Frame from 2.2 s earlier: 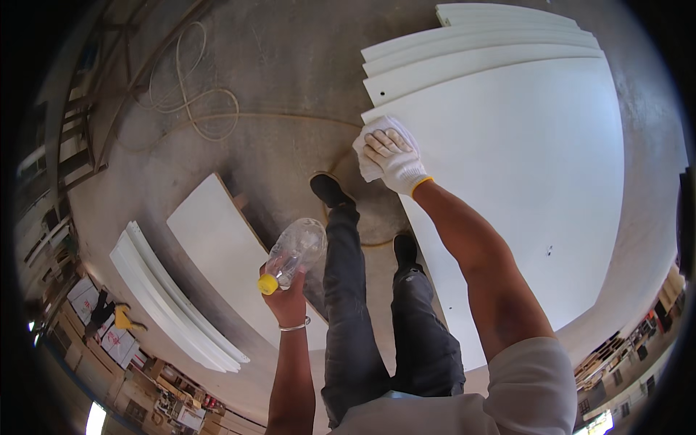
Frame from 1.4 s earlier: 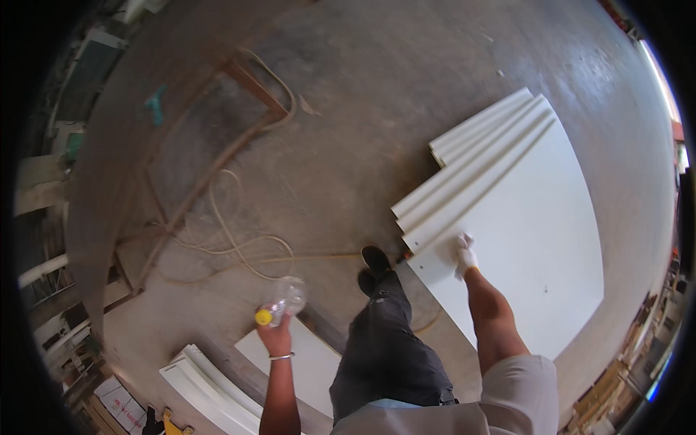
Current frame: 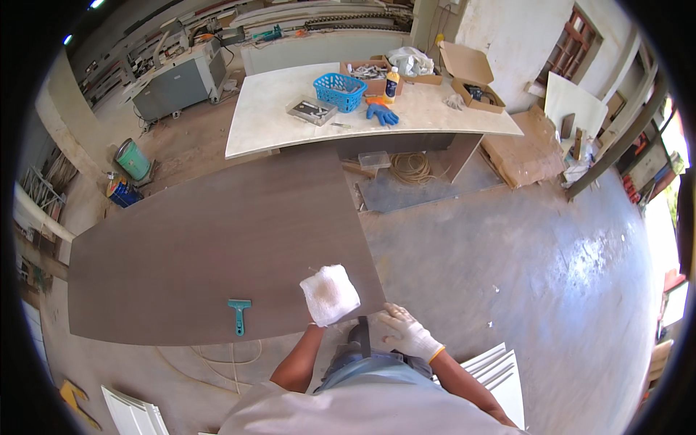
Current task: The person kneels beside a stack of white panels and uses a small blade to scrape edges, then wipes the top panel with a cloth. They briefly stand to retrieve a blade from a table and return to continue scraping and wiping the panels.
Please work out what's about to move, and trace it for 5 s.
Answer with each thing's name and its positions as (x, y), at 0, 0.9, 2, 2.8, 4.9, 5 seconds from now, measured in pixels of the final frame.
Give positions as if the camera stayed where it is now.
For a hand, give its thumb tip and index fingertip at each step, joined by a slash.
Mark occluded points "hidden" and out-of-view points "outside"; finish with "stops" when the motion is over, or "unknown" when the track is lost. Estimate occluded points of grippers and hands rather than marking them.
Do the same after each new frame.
white cloth: (329, 295) (306, 309) hidden hidden hidden hidden
small white-tipped stick tool: hidden hidden hidden (314, 105) (434, 184) (438, 190)
left hand: (313, 290)/(329, 273) (364, 315)/(351, 317) (318, 130)/(320, 124) (321, 105)/(317, 104) (433, 179)/(433, 183) (438, 187)/(438, 190)
right hand: (383, 341)/(378, 314) (473, 251)/(469, 249) (438, 202)/(435, 207) (435, 198)/(433, 202) (434, 184)/(433, 184) (439, 191)/(438, 192)

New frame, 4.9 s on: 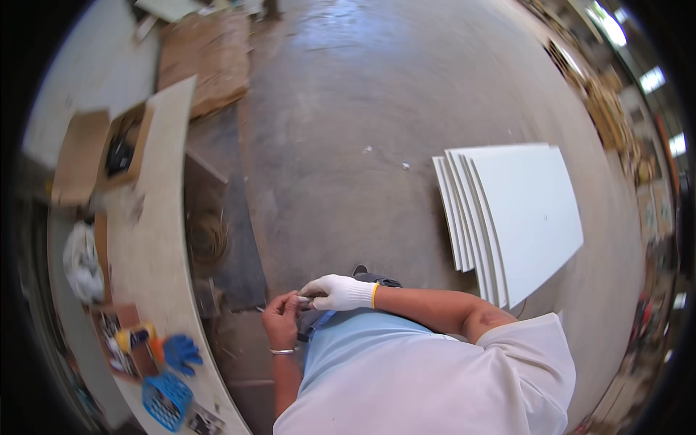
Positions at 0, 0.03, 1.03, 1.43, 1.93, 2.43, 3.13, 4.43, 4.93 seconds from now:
small white-tipped stick tool: (303, 299) (312, 294) (481, 188) (479, 187) (481, 176) (478, 173) stops
left hand: (296, 300)/(298, 296) (308, 293)/(310, 290) (434, 191)/(435, 193) (440, 194)/(440, 195) (448, 176)/(450, 173) (448, 174)/(449, 169) (468, 190)/(470, 185) (473, 193)/(472, 190) (473, 193)/(473, 192)
right hand: (311, 307)/(300, 297) (321, 301)/(312, 291) (480, 187)/(476, 186) (478, 187)/(476, 184) (479, 179)/(480, 171) (479, 177)/(478, 170) stops

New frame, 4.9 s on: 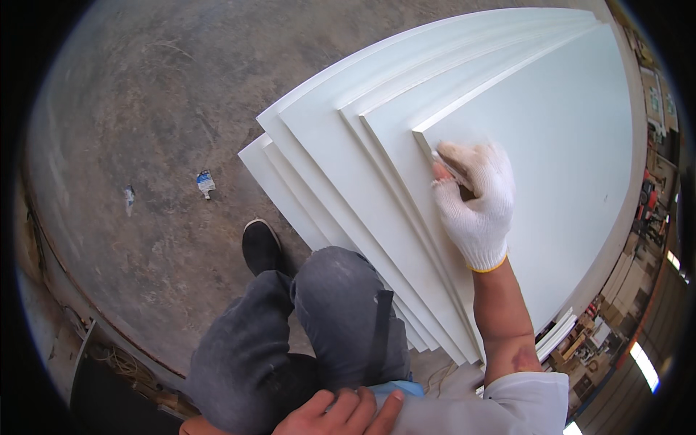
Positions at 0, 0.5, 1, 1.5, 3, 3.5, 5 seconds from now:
small white-tipped stick tool: (446, 165) (459, 197) (453, 192) (453, 199) (473, 233) (489, 248) (459, 214)
left hand: outside/(394, 390) outside/(391, 395) (371, 428)/(392, 393) (366, 430)/(387, 398) (368, 434)/(391, 403) (357, 432)/(382, 396) (368, 427)/(392, 393)
right hand: (443, 172)/(444, 152) (452, 200)/(457, 182) (449, 195)/(453, 177) (447, 201)/(453, 185) (464, 233)/(473, 221) (483, 251)/(491, 240) (460, 220)/(462, 206)

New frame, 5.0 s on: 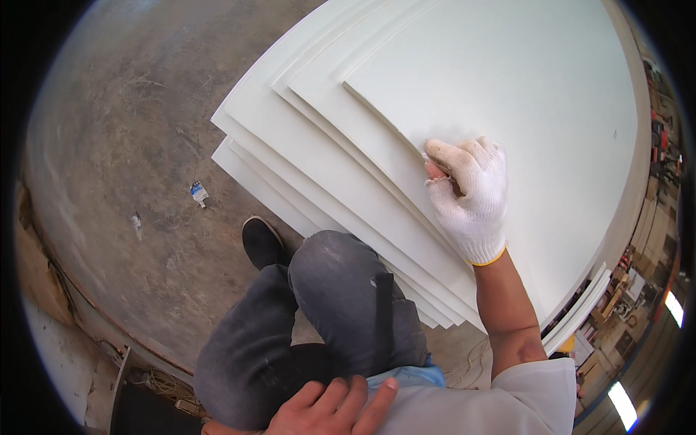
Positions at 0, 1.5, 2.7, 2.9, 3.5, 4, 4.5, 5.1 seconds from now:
small white-tipped stick tool: (437, 165) (426, 150) (445, 178) (433, 165) (433, 175) (428, 170) (453, 202) (457, 205)
left hand: (369, 417)/(388, 379) (372, 434)/(385, 388) (365, 422)/(382, 382) (363, 419)/(381, 380) (358, 413)/(377, 371) (366, 412)/(385, 366) (364, 406)/(382, 360) (361, 408)/(383, 365)
right hand: (442, 172)/(435, 155) (433, 160)/(423, 140) (442, 180)/(439, 164) (434, 171)/(431, 152) (430, 182)/(432, 161) (429, 183)/(429, 159) (453, 209)/(454, 192) (458, 213)/(460, 197)

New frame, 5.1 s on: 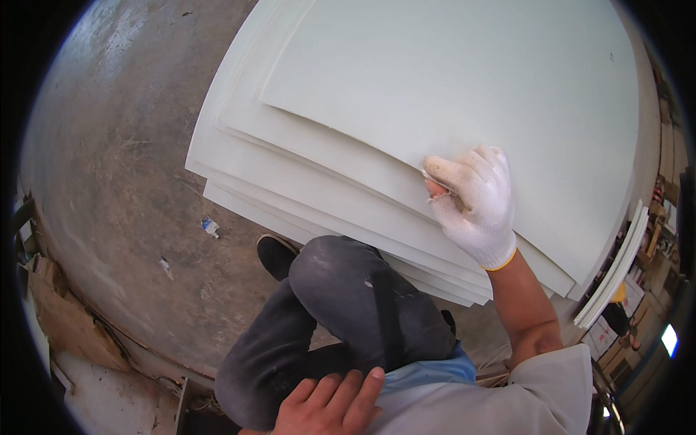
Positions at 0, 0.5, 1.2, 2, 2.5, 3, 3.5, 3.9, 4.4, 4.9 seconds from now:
small white-tipped stick tool: (437, 182) (438, 182) (445, 187) (463, 196) (453, 190) (460, 193) (464, 190) (479, 201) (460, 198) (464, 195)
right hand: (444, 190)/(435, 173) (441, 187)/(433, 173) (444, 189)/(436, 175) (463, 197)/(456, 184) (458, 196)/(453, 186) (464, 196)/(455, 182) (459, 192)/(457, 182) (472, 200)/(472, 193) (459, 198)/(459, 195) (460, 196)/(461, 193)

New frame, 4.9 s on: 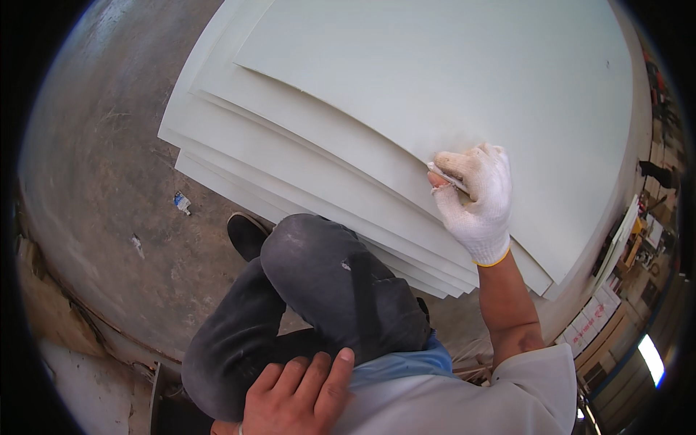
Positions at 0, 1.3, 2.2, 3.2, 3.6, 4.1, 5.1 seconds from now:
small white-tipped stick tool: (446, 177) (453, 184) (463, 191) (489, 215) (477, 201) (482, 205) (464, 191)
right hand: (441, 179)/(443, 174) (449, 183)/(450, 179) (460, 191)/(457, 186) (485, 214)/(489, 210) (477, 205)/(476, 200) (478, 204)/(475, 198) (468, 201)/(467, 194)

